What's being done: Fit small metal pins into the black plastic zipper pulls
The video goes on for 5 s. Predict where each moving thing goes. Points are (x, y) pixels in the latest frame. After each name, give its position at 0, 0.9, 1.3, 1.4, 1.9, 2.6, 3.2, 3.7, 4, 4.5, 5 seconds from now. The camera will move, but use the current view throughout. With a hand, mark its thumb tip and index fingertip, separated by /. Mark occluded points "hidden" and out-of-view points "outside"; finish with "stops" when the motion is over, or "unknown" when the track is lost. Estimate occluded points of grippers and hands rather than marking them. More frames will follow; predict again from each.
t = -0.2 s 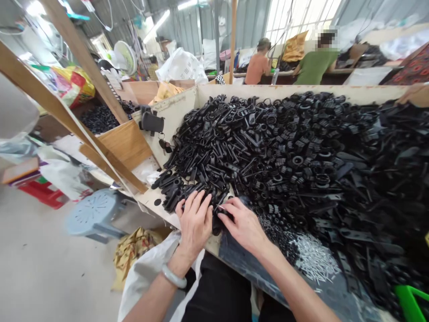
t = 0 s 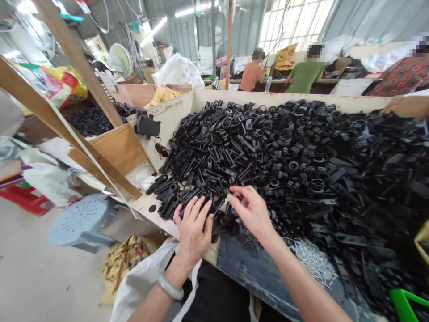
black plastic zipper pull: hidden (271, 317) (256, 280) (257, 283) (260, 299) (267, 308) (270, 302) (275, 308) (264, 285) (253, 287) (248, 289)
thin metal pick tool: hidden hidden hidden hidden hidden hidden hidden (309, 306) (285, 279) hidden hidden
left hand: (208, 213)/(212, 201) (282, 284)/(296, 301) (258, 257)/(275, 267) (258, 259)/(275, 268) (265, 273)/(280, 289) (268, 305)/(285, 301) (287, 314)/(289, 312) (279, 311)/(289, 302) (258, 292)/(266, 262) (267, 302)/(262, 293) (261, 299)/(257, 289)
right hand: (229, 195)/(228, 189) (290, 283)/(275, 274) (300, 225)/(292, 216) (302, 229)/(294, 218) (278, 292)/(275, 283) (284, 300)/(276, 279) (287, 308)/(275, 288) (291, 316)/(275, 284) (269, 285)/(258, 278) (263, 276)/(253, 264) (261, 289)/(252, 264)

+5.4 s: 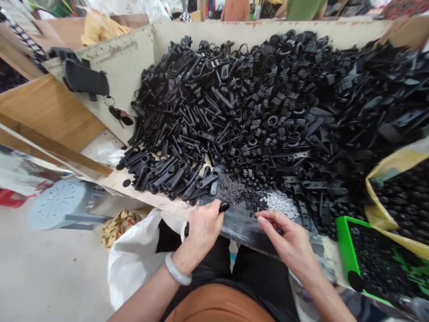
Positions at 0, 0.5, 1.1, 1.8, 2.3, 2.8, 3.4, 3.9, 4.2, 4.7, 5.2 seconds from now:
black plastic zipper pull: (219, 209) (214, 215) (209, 212) (215, 222) (210, 222) (215, 221) (218, 227) (219, 222) (218, 222) (220, 222) (221, 224)
left hand: (217, 211)/(220, 213) (224, 213)/(222, 221) (223, 211)/(220, 215) (231, 219)/(226, 224) (228, 220)/(222, 225) (234, 219)/(228, 226) (237, 217)/(231, 222) (239, 218)/(235, 225) (237, 216)/(233, 223) (240, 219)/(235, 227) (240, 220)/(234, 228)
right hand: (260, 218)/(256, 217) (235, 214)/(234, 224) (230, 212)/(226, 216) (231, 219)/(229, 224) (256, 209)/(250, 205) (253, 214)/(247, 216) (241, 216)/(238, 217) (240, 218)/(238, 218) (241, 218)/(239, 218) (241, 221)/(239, 222) (242, 227)/(238, 226)

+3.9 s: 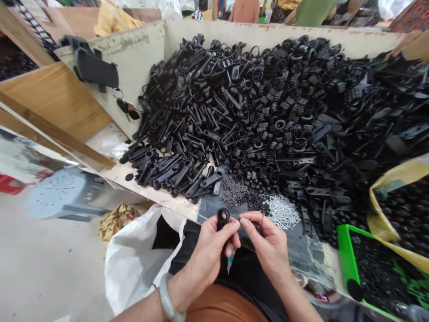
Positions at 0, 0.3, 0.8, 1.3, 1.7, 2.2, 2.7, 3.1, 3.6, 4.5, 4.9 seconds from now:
black plastic zipper pull: (222, 222) (220, 221) (223, 222) (223, 224) (225, 234) (233, 234) (235, 231) (235, 231) (231, 226) (232, 223) (229, 224)
left hand: (243, 219)/(238, 226) (241, 217)/(236, 223) (243, 220)/(238, 228) (244, 222)/(236, 228) (244, 223)/(233, 232) (246, 252)/(246, 233) (239, 250)/(244, 236) (241, 244)/(245, 236) (238, 226)/(242, 227) (236, 226)/(239, 230) (235, 225)/(236, 231)
right hand: (243, 219)/(240, 220) (244, 219)/(241, 219) (244, 222)/(241, 223) (244, 228)/(241, 227) (243, 228)/(240, 224) (250, 232)/(248, 227) (245, 235)/(241, 230) (244, 236)/(237, 233) (247, 238)/(234, 222) (259, 240)/(240, 227) (255, 240)/(237, 228)

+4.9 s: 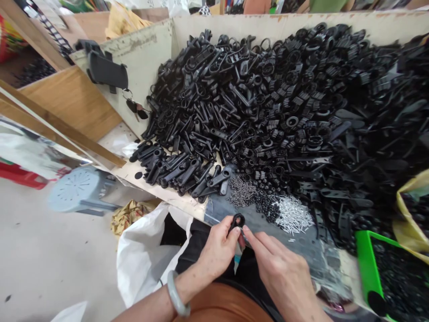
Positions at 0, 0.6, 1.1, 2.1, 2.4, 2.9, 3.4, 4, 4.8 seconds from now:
black plastic zipper pull: (236, 224) (225, 219) (233, 216) (243, 224) (244, 224) (241, 221) (232, 230) (237, 224) (196, 177)
left hand: (242, 226)/(244, 232) (237, 223)/(235, 219) (246, 214)/(242, 206) (245, 224)/(248, 218) (250, 225)/(251, 215) (247, 224)/(249, 231) (235, 244)/(242, 235) (235, 235)/(241, 234) (196, 179)/(198, 172)
right hand: (263, 242)/(245, 229) (292, 230)/(284, 213) (322, 182)/(314, 183) (252, 242)/(246, 230) (253, 242)/(248, 228) (252, 230)/(249, 220) (225, 229)/(222, 223) (237, 219)/(235, 217) (234, 151)/(230, 150)

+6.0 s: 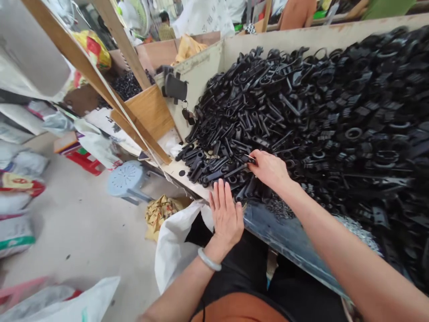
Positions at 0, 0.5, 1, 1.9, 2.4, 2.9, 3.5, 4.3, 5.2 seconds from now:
black plastic zipper pull: hidden (201, 200) (201, 204) (201, 212) (248, 189) hidden hidden hidden hidden
black plastic zipper pull: hidden hidden hidden hidden hidden hidden (280, 171) (272, 228) (298, 231)
thin metal pick tool: hidden hidden hidden hidden hidden hidden hidden (299, 174) (330, 222)
left hand: (236, 204)/(228, 184) (222, 203)/(232, 186) (232, 162)/(244, 152) (239, 155)/(246, 148) (234, 149)/(242, 146) (231, 177)/(237, 169) (245, 183)/(255, 191) (284, 221)/(281, 216) (312, 240)/(308, 227)
right hand: (249, 163)/(248, 159) (259, 160)/(255, 157) (262, 161)/(259, 161) (191, 203)/(196, 210) (238, 202)/(241, 214) (274, 165)/(274, 168) (297, 174)/(291, 178) (294, 183)/(293, 190) unknown

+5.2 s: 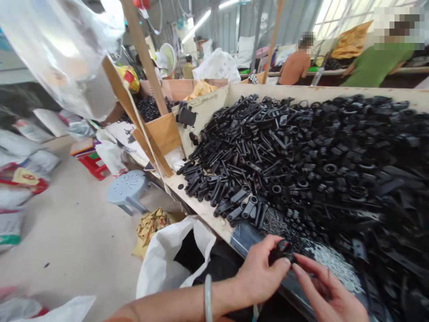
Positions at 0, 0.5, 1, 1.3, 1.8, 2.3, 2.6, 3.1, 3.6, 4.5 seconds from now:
black plastic zipper pull: (280, 253) (281, 268) (279, 272) (282, 277) (259, 301) (254, 244) (250, 242) (269, 252) (265, 254) (259, 254)
thin metal pick tool: (308, 247) (332, 301) hidden hidden hidden hidden hidden (321, 271) (319, 271) hidden
left hand: (291, 263)/(290, 251) (286, 285)/(297, 272) (289, 286)/(291, 280) (288, 287)/(295, 281) (273, 296)/(282, 312) (269, 252)/(258, 250) (266, 248)/(260, 249) (284, 258)/(283, 265) (280, 259)/(278, 269) (274, 256)/(273, 265)

